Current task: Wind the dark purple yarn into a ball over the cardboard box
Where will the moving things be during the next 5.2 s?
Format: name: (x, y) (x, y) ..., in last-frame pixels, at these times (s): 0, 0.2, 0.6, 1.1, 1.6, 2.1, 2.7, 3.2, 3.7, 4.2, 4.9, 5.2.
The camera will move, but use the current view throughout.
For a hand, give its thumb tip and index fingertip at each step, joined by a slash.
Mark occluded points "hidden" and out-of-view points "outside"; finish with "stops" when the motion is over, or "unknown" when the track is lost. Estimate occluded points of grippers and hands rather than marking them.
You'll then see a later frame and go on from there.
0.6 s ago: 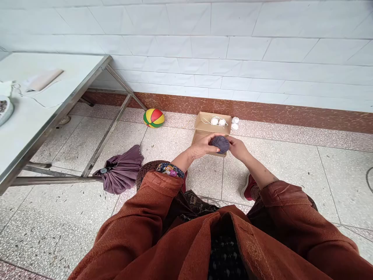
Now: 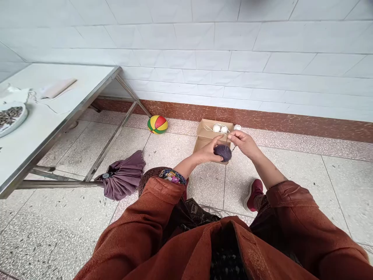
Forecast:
dark purple yarn ball: (223, 153) (224, 144) (217, 140) (226, 147) (219, 141) (228, 147) (223, 147) (221, 140) (223, 147) (228, 148) (217, 137) (227, 147)
left hand: (223, 160)/(225, 135) (225, 150)/(229, 136) (220, 148)/(219, 134) (225, 153)/(234, 136) (223, 149)/(221, 136) (228, 153)/(233, 138) (225, 154)/(225, 137) (224, 144)/(224, 134) (226, 149)/(226, 137) (228, 151)/(233, 137) (220, 138)/(216, 133) (228, 153)/(226, 142)
right hand: (228, 137)/(228, 141) (226, 140)/(226, 143) (221, 144)/(221, 147) (228, 138)/(229, 142) (223, 146)/(224, 150) (228, 140)/(230, 144) (226, 140)/(225, 143) (226, 141)/(227, 145) (223, 142)/(223, 145) (226, 137)/(228, 141) (221, 146)/(223, 150) (226, 135)/(227, 139)

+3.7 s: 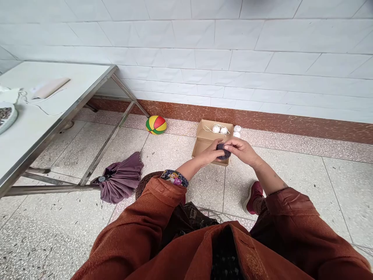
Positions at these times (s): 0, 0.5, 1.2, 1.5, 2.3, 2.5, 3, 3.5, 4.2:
dark purple yarn ball: (223, 151) (229, 153) (218, 141) (227, 151) (219, 147) (227, 153) (214, 141) (221, 142) (227, 149)
left hand: (227, 153)/(226, 141) (229, 157)/(234, 141) (221, 142)/(217, 136) (229, 158)/(227, 146) (222, 153)/(217, 141) (227, 159)/(227, 147) (218, 145)/(212, 136) (220, 144)/(219, 138) (225, 154)/(226, 143)
right hand: (224, 147)/(223, 150) (227, 141)/(228, 145) (221, 151)/(223, 155) (226, 140)/(227, 143) (226, 143)/(225, 146) (229, 137)/(230, 141) (218, 157)/(218, 160) (224, 143)/(224, 146) (228, 138)/(228, 141)

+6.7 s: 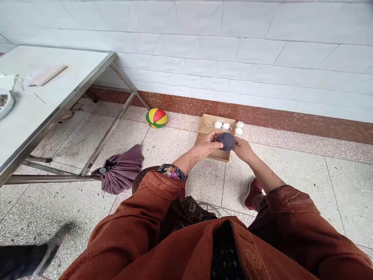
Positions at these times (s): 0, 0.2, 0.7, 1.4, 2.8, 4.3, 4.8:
dark purple yarn ball: (226, 142) (216, 137) (229, 148) (227, 152) (230, 154) (213, 135) (225, 142)
left hand: (224, 146)/(223, 136) (218, 139)/(213, 132) (226, 155)/(229, 136) (226, 158)/(227, 135) (229, 160)/(232, 146) (217, 137)/(216, 131) (224, 147)/(229, 132)
right hand: (226, 142)/(226, 144) (220, 150)/(222, 154) (230, 136)/(230, 140) (232, 134)/(232, 137) (226, 142)/(228, 144) (224, 150)/(224, 153) (229, 137)/(230, 142)

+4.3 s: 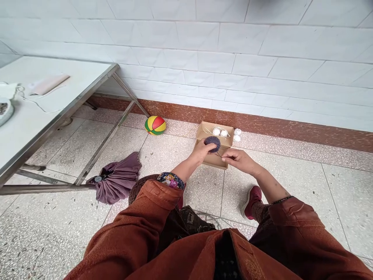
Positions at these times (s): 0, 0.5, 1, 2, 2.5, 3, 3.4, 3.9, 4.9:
dark purple yarn ball: (212, 144) (224, 151) (218, 150) (228, 162) (214, 148) (223, 150) (219, 152) (220, 147) (214, 148)
left hand: (216, 146)/(215, 140) (223, 156)/(227, 140) (221, 157)/(221, 145) (227, 167)/(233, 146) (219, 153)/(216, 143) (223, 156)/(226, 140) (221, 160)/(218, 140) (221, 152)/(223, 141) (219, 154)/(215, 138)
right hand: (223, 159)/(222, 162) (227, 146)/(228, 151) (225, 152)/(224, 153) (228, 147)/(227, 151) (224, 156)/(223, 159) (227, 153)/(225, 155) (225, 153)/(225, 155) (225, 153)/(225, 156) (222, 160)/(222, 162)

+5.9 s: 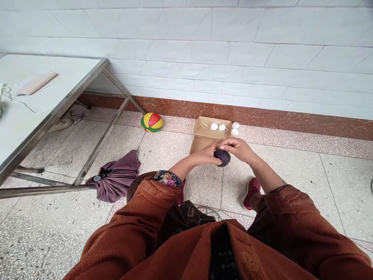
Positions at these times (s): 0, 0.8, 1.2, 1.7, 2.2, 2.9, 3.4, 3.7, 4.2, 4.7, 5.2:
dark purple yarn ball: (222, 157) (217, 150) (226, 157) (222, 147) (217, 150) (212, 141) (224, 152) (213, 140) (229, 154) (218, 145) (228, 151)
left hand: (222, 163)/(227, 141) (222, 150)/(219, 140) (224, 156)/(230, 139) (219, 148)/(223, 139) (221, 151)/(221, 143) (214, 141)/(214, 135) (221, 150)/(227, 136) (213, 138)/(214, 134) (226, 151)/(232, 138) (222, 143)/(223, 139) (227, 150)/(233, 140)
right hand: (220, 147)/(220, 149) (220, 147)/(221, 150) (222, 144)/(222, 147) (226, 144)/(223, 145) (224, 146)/(224, 149) (220, 150)/(220, 152) (225, 143)/(225, 147) (221, 150)/(222, 154) (229, 142)/(230, 145) (227, 148)/(226, 151) (229, 145)/(228, 147)

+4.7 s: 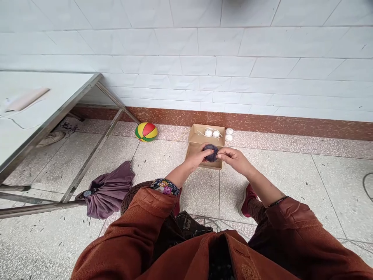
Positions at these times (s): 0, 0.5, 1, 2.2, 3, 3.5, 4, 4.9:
dark purple yarn ball: (210, 153) (219, 159) (210, 152) (211, 151) (211, 151) (216, 160) (207, 149) (210, 147)
left hand: (213, 151)/(214, 146) (217, 158)/(224, 147) (215, 156)/(213, 147) (210, 153)/(215, 144) (212, 155)/(215, 143) (216, 165)/(219, 147) (212, 154)/(209, 144) (206, 148)/(214, 142)
right hand: (218, 155)/(217, 158) (220, 152)/(220, 154) (216, 156)/(217, 160) (217, 153)/(217, 156) (217, 153)/(217, 157) (220, 148)/(220, 152) (211, 162)/(212, 166) (217, 154)/(215, 156)

